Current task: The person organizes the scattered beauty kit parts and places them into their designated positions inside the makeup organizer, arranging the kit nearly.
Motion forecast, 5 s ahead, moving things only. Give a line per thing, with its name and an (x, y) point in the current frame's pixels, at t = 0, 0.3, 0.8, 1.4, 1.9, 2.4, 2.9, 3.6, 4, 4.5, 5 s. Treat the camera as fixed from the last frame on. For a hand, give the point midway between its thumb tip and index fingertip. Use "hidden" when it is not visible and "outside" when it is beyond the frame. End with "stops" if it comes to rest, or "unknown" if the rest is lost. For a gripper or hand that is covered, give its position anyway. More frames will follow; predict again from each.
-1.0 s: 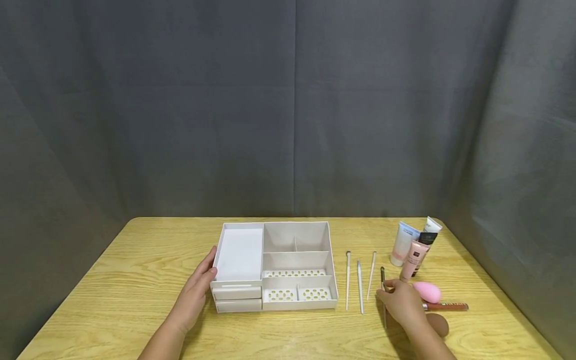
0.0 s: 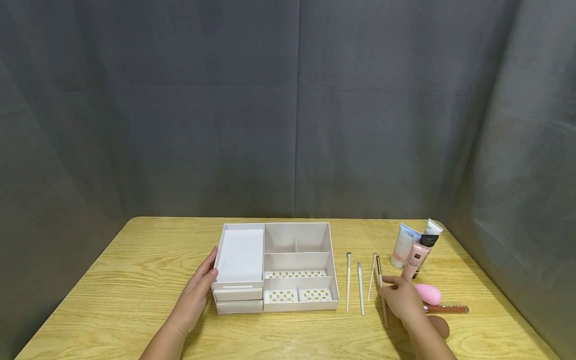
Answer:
slim makeup brush with dark bristles: (382, 291) (372, 283) (358, 268) (333, 251) (305, 236) (279, 235) (254, 239) (233, 244) (227, 246) (223, 251) (223, 254)
right hand: (377, 277) (369, 271) (356, 257) (332, 242) (306, 228) (281, 225) (258, 225) (237, 233) (231, 237) (229, 244) (228, 246)

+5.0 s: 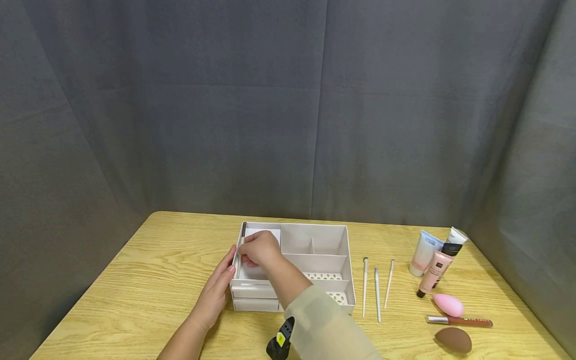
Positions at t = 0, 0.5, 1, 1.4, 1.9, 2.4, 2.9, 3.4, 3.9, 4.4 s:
right hand: (244, 244) (245, 244) (254, 234) (268, 229) (290, 226) (314, 225) (343, 227) (368, 241) (380, 256) (384, 266)

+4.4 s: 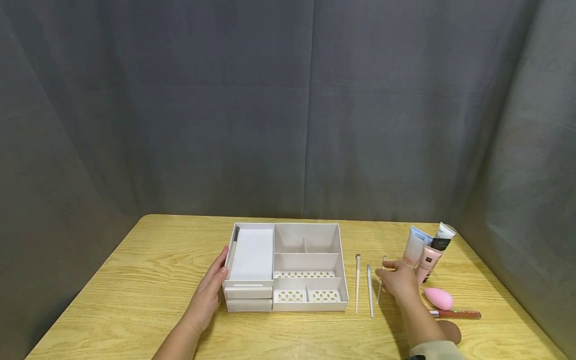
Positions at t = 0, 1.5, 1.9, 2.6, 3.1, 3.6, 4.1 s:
thin white makeup brush with pale bristles: (381, 281) (381, 280) (381, 279) (377, 270) (371, 262) (364, 253) (350, 246)
right hand: (377, 263) (378, 270) (378, 267) (374, 261) (369, 253) (361, 245) (349, 237)

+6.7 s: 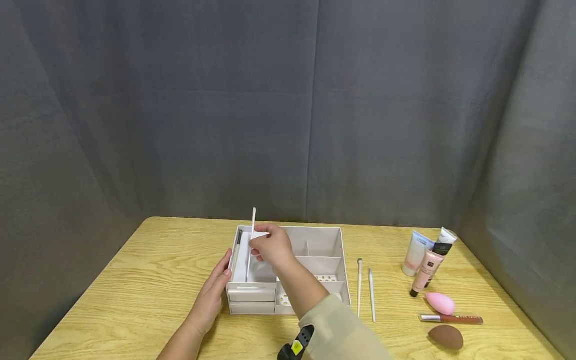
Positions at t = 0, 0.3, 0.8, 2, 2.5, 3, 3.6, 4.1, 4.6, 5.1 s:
thin white makeup brush with pale bristles: (250, 242) (245, 246) (238, 251) (238, 257) stops
right hand: (255, 233) (250, 236) (245, 242) (246, 248) (246, 247) (251, 241) (265, 236) (287, 231) (312, 230) (336, 232)

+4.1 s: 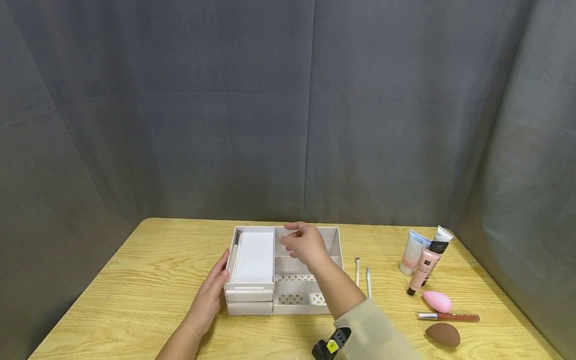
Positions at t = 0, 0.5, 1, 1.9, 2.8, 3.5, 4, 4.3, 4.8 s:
right hand: (285, 231) (309, 230) (334, 232) (359, 251) (365, 269) (364, 275) (365, 275) (366, 272) (365, 264)

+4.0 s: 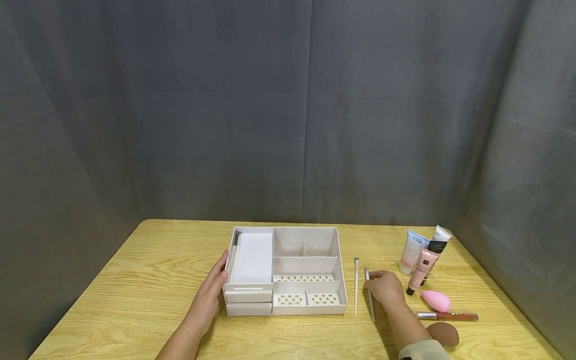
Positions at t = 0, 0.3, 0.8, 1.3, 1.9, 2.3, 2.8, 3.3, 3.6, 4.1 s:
thicker white makeup brush with bluish tip: (370, 294) (371, 293) (368, 285) (362, 272) (350, 262) (339, 256) (319, 249) (296, 247) (282, 247) (263, 247)
right hand: (364, 274) (365, 272) (364, 264) (359, 253) (348, 244) (337, 238) (318, 232) (297, 230) (284, 229) (267, 227)

